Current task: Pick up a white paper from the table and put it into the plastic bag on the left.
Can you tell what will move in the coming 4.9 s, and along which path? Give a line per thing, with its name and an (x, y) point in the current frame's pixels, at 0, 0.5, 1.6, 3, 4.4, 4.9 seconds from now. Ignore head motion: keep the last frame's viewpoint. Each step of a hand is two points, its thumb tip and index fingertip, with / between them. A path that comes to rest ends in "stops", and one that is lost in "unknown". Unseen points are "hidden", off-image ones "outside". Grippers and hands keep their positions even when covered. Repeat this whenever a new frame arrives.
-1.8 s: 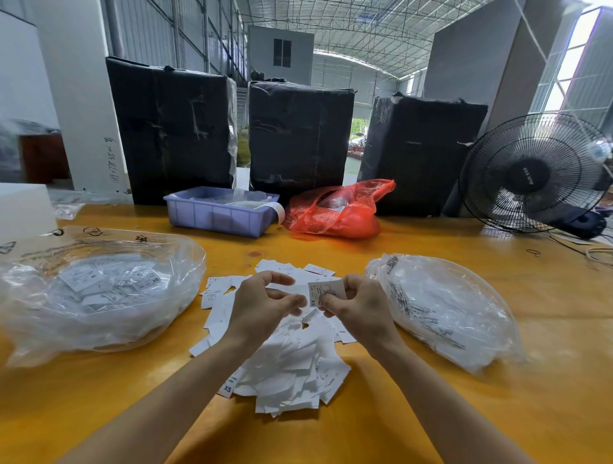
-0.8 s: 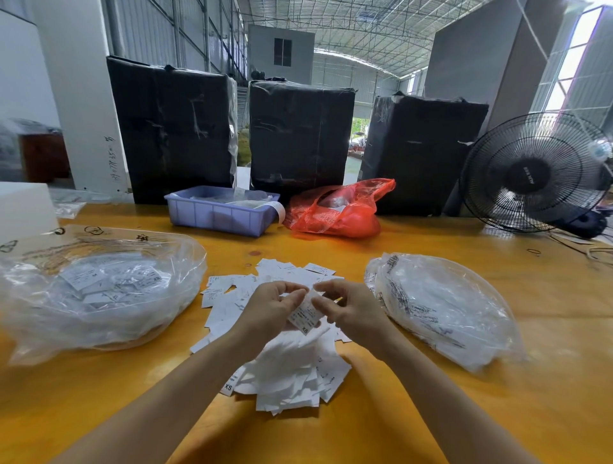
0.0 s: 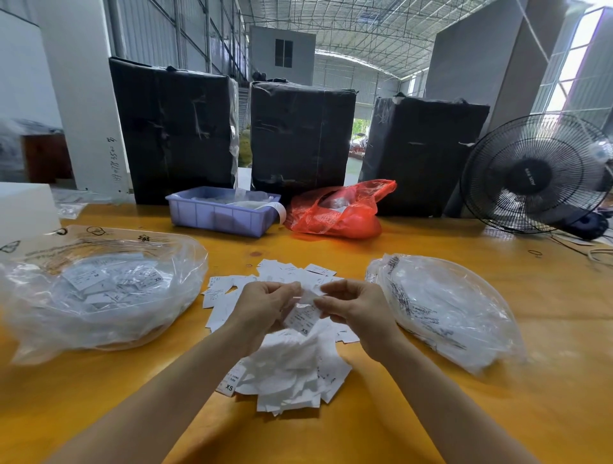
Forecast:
white paper label: (304, 315) (263, 279) hidden hidden hidden hidden
white paper label: hidden hidden (306, 301) (293, 303) (332, 314) (308, 339)
left hand: (300, 284)/(304, 295) (263, 274)/(258, 280) (302, 300)/(301, 306) (287, 254)/(307, 286) (315, 320)/(311, 310) (295, 279)/(300, 283)
right hand: (313, 302)/(318, 293) (343, 299)/(337, 288) (353, 272)/(350, 283) (317, 293)/(317, 295) (322, 285)/(326, 298) (294, 317)/(295, 324)

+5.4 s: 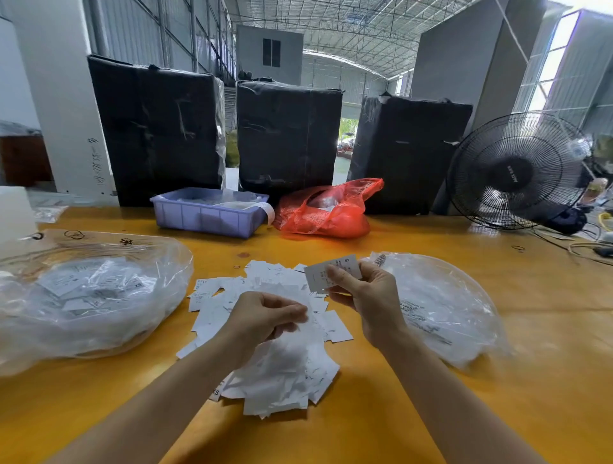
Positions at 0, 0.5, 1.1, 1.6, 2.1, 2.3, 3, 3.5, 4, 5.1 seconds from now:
white paper label: (331, 274) (324, 281) (318, 294) (293, 308) (300, 312) (309, 302) (307, 317) (331, 273) (325, 275) (311, 296)
left hand: (306, 310)/(306, 312) (307, 314)/(307, 317) (302, 303)/(305, 309) (294, 284)/(301, 300) (300, 288)/(309, 304) (307, 302)/(310, 308) (309, 318)/(303, 317) (302, 310)/(300, 305) (301, 305)/(300, 303) (289, 289)/(291, 297)
right hand: (327, 268)/(329, 268) (319, 275)/(324, 275) (312, 291)/(313, 291) (308, 297)/(304, 285) (314, 286)/(310, 293) (320, 279)/(317, 287) (317, 304)/(302, 288) (324, 281)/(330, 277) (314, 275)/(316, 277) (297, 303)/(297, 305)

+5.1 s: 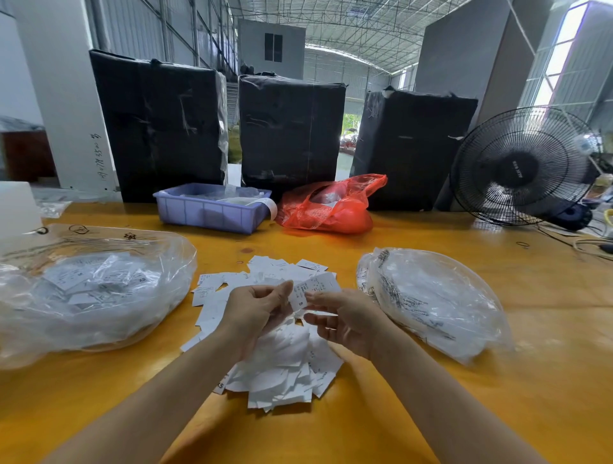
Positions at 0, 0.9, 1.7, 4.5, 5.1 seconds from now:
small clear plastic sleeve: hidden hidden hidden (316, 256) (284, 292)
left hand: (292, 284)/(294, 292) (296, 296)/(297, 289) (299, 292)/(307, 298) (285, 250)/(285, 254) (289, 286)/(280, 275)
right hand: (301, 298)/(301, 300) (306, 302)/(310, 297) (305, 300)/(307, 301) (328, 268)/(326, 274) (286, 295)/(287, 300)

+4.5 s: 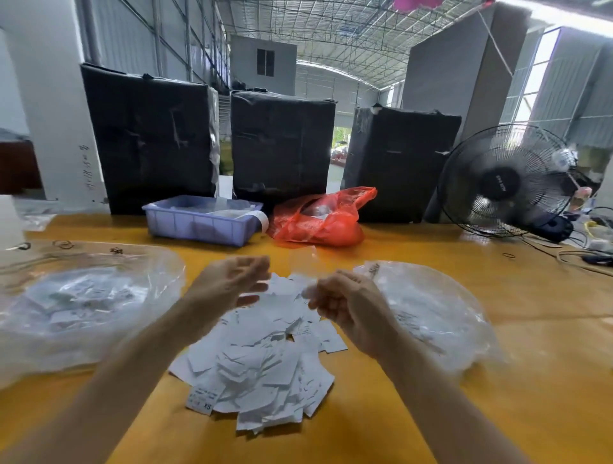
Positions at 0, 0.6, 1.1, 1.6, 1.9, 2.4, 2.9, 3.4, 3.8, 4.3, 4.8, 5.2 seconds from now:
white paper label: hidden hidden hidden hidden hidden hidden hidden (305, 311) (317, 288) (307, 295) (298, 314) (288, 318)
small clear plastic sleeve: (306, 271) (275, 308) (288, 300) (285, 300) (278, 303) (262, 304) (265, 305) (282, 319) (289, 329) (290, 331) (287, 326) (286, 322)
left hand: (276, 266)/(276, 268) (280, 302)/(270, 290) (284, 296)/(287, 293) (277, 290)/(276, 291) (278, 298)/(269, 296) (249, 299)/(249, 297) (254, 302)/(254, 299) (281, 314)/(272, 304) (292, 322)/(282, 309) (294, 327)/(285, 312) (284, 312)/(288, 312) (281, 306)/(291, 312)
right hand: (319, 283)/(317, 289) (276, 311)/(277, 316) (290, 307)/(293, 303) (304, 317)/(304, 297) (297, 333)/(292, 328) (280, 322)/(294, 333) (276, 385)/(269, 369) (310, 311)/(307, 297) (320, 294)/(323, 275) (310, 301)/(308, 293) (306, 315)/(294, 316) (303, 309)/(295, 299)

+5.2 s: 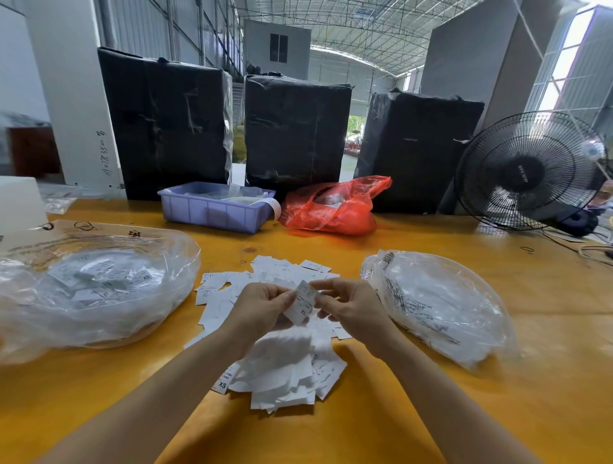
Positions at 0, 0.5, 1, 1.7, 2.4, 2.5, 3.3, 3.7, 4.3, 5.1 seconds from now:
white paper label: (301, 303) (298, 310) (287, 321) (168, 228) hidden hidden hidden hidden hidden hidden
small clear plastic sleeve: (299, 307) (298, 310) (287, 319) (168, 228) hidden hidden hidden hidden hidden hidden
left hand: (294, 292)/(304, 298) (295, 294)/(302, 300) (292, 288)/(293, 294) (159, 227)/(148, 220) (170, 246)/(149, 220) (219, 248)/(207, 224) (301, 299)/(304, 304) (301, 303)/(298, 310) (272, 265)/(266, 269) (269, 272)/(266, 279)
right hand: (316, 295)/(308, 285) (316, 305)/(305, 288) (298, 299)/(297, 307) (421, 257)/(414, 252) (447, 265)/(440, 275) (427, 248)/(421, 251) (318, 277)/(315, 283) (302, 302)/(302, 297) (260, 340)/(259, 319) (321, 283)/(313, 287)

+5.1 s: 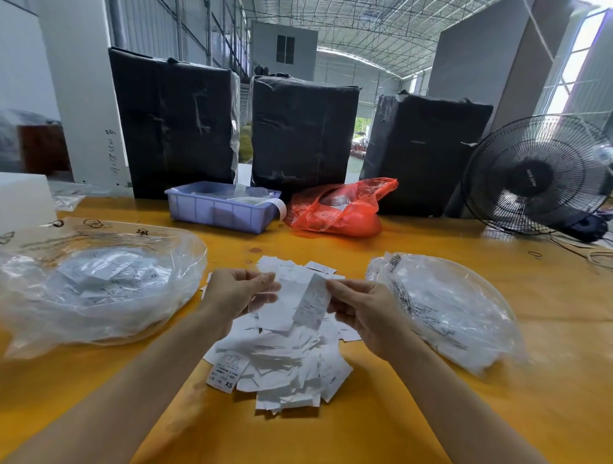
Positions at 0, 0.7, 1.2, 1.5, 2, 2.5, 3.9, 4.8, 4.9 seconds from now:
white paper label: (313, 301) (332, 277) (324, 280) (319, 285) (324, 279) (327, 277) (324, 290) stops
left hand: (276, 273)/(272, 279) (311, 312)/(305, 313) (316, 314)/(311, 317) (311, 309)/(311, 312) (310, 311)/(312, 314) (305, 310)/(309, 315) (311, 307)/(313, 314) stops
right hand: (327, 285)/(319, 288) (339, 278)/(340, 258) (335, 279)/(332, 267) (328, 287)/(325, 276) (333, 279)/(332, 270) (337, 277)/(335, 267) (311, 296)/(309, 293) (317, 292)/(322, 288) (315, 292)/(320, 290)

